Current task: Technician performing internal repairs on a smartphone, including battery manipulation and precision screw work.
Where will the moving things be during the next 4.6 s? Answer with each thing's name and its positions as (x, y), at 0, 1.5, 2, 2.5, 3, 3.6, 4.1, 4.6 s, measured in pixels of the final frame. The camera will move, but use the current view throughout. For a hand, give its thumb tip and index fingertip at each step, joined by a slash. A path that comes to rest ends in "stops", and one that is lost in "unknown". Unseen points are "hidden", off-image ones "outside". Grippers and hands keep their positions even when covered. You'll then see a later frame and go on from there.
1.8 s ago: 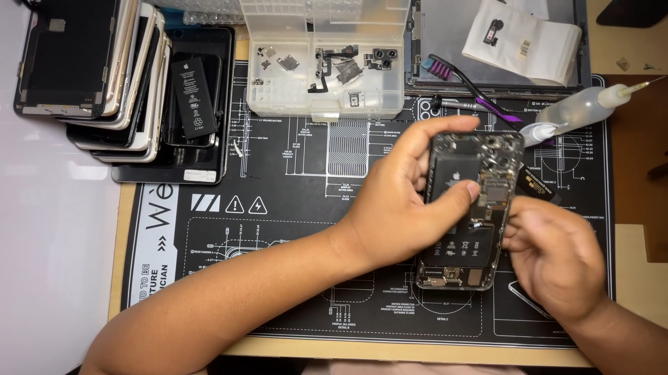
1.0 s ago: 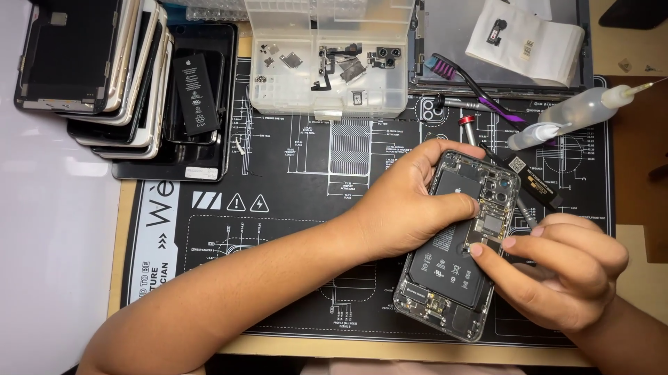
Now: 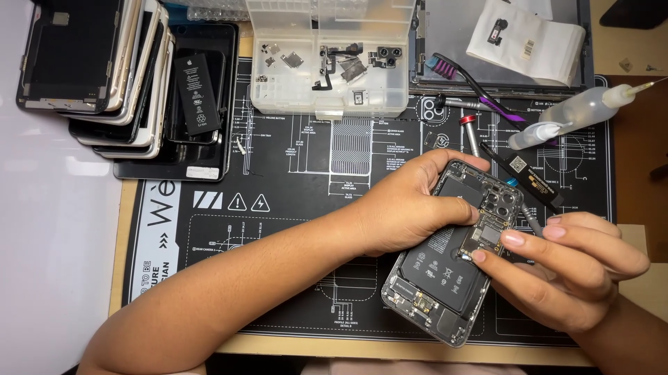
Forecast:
opened smartphone with exposed battery: (452, 253) (454, 228) (469, 156) (464, 217) (435, 251) (408, 239) (407, 237) (384, 235)
blue-capped precision screwdriver: (528, 214) (528, 214) (528, 214) (528, 214) (528, 214) (528, 214) (528, 214) (560, 203)
left hand: (473, 213)/(489, 170) (466, 189)/(466, 142) (464, 147)/(439, 89) (471, 201)/(480, 95) (407, 246)/(407, 214) (373, 252)/(380, 212) (361, 255)/(382, 213) (408, 143)/(409, 150)
right hand: (489, 250)/(479, 257) (443, 270)/(451, 289) (470, 262)/(579, 147) (446, 254)/(509, 175) (425, 281)/(433, 223) (494, 199)/(498, 205) (499, 209)/(508, 210) (537, 220)/(558, 240)

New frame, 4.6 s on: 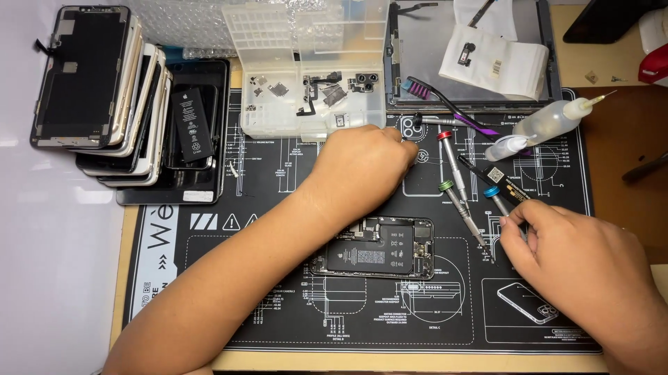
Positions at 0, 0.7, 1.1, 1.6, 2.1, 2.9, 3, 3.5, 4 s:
opened smartphone with exposed battery: (373, 248) (400, 264) (375, 247) stops
blue-capped precision screwdriver: (504, 210) (502, 208) (502, 203) (501, 203) (500, 208) (484, 189) (480, 186) (475, 186) (492, 181)
left hand: (390, 160)/(392, 166) (417, 228)/(414, 240) (421, 233)/(407, 240) (416, 240)/(405, 237) (420, 246)/(404, 231) (426, 248)/(397, 210) stops
right hand: (517, 227)/(539, 246) (501, 229)/(511, 235) (496, 222)/(502, 234) (507, 218)/(514, 226) (509, 224)/(518, 220) (464, 193)/(474, 183) (460, 192)/(468, 181) (454, 190)/(462, 182) (476, 191)/(542, 142)

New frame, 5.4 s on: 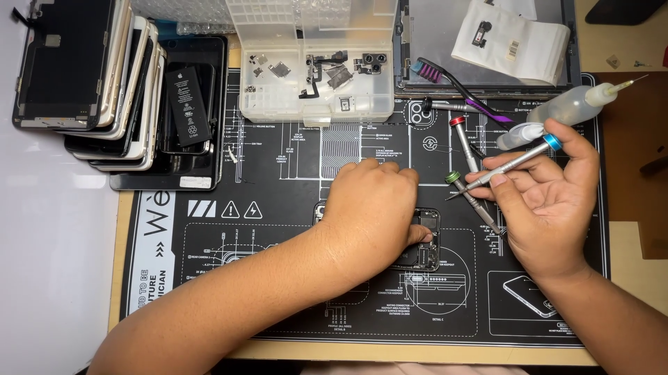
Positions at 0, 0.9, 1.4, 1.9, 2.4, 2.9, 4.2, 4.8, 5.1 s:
blue-capped precision screwdriver: (505, 169) (515, 177) (489, 256) (484, 254) (481, 256) (478, 256) (468, 262) (516, 233) (496, 176)
right hand: (497, 176)/(545, 130) (508, 185)/(567, 141) (472, 257)/(513, 254) (468, 257)/(506, 251) (464, 259)/(498, 255) (455, 259)/(493, 254) (460, 272)/(484, 269) (497, 240)/(579, 249) (491, 182)/(543, 162)

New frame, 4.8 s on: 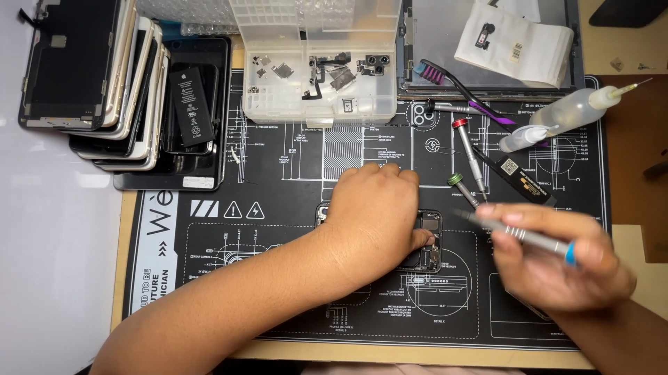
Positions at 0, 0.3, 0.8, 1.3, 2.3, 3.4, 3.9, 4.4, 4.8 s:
blue-capped precision screwdriver: (519, 234) (499, 177) (488, 171) (500, 179) (500, 174) (482, 240) (482, 244) (471, 247) (469, 251)
right hand: (499, 242)/(582, 251) (493, 183)/(546, 164) (485, 179)/(529, 157) (502, 180)/(545, 145) (503, 175)/(541, 136) (482, 240)/(513, 231) (471, 246)/(503, 240) (463, 255)/(485, 247) (462, 251)/(483, 250)

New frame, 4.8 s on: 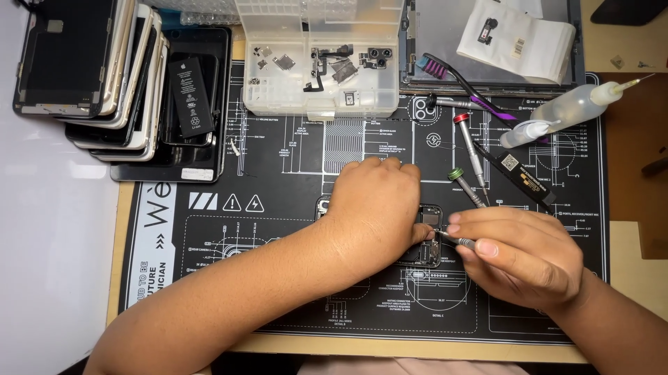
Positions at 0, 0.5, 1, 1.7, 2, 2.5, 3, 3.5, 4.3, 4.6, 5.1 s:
opened smartphone with exposed battery: (379, 234) (379, 234) (401, 235) stops
blue-capped precision screwdriver: (470, 244) (471, 244) (478, 239) (477, 167) (476, 167) (494, 168) stops
left hand: (433, 233)/(403, 191) (431, 233)/(403, 193) (372, 251)/(388, 202) (385, 271)/(390, 200) (385, 270)/(392, 198) (385, 268)/(390, 201) (385, 256)/(391, 200) (384, 257)/(391, 201) (383, 252)/(391, 200) (385, 255)/(392, 200) (383, 243)/(393, 200)
right hand: (463, 244)/(485, 243) (464, 255)/(490, 249) (465, 241)/(494, 235) (467, 177)/(515, 162) (465, 177)/(513, 162) (490, 177)/(539, 139) (488, 169)/(530, 128) (490, 165)/(530, 124) (492, 166)/(533, 124) stops

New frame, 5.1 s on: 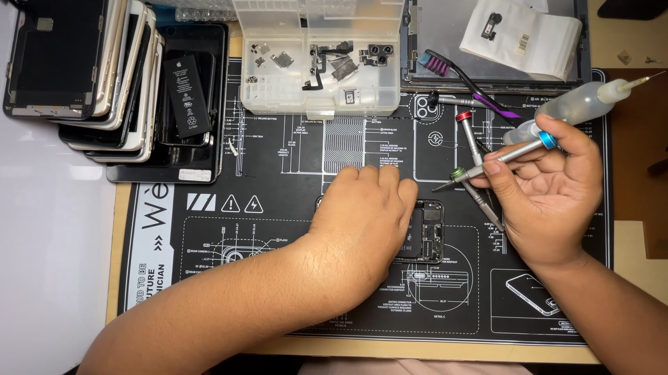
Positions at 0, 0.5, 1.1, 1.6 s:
left hand: (383, 244)/(393, 200) (386, 244)/(395, 200) (384, 245)/(395, 199) (394, 230)/(423, 182)
right hand: (493, 163)/(539, 124) (487, 160)/(530, 121) (489, 157)/(532, 120) (483, 168)/(526, 127)

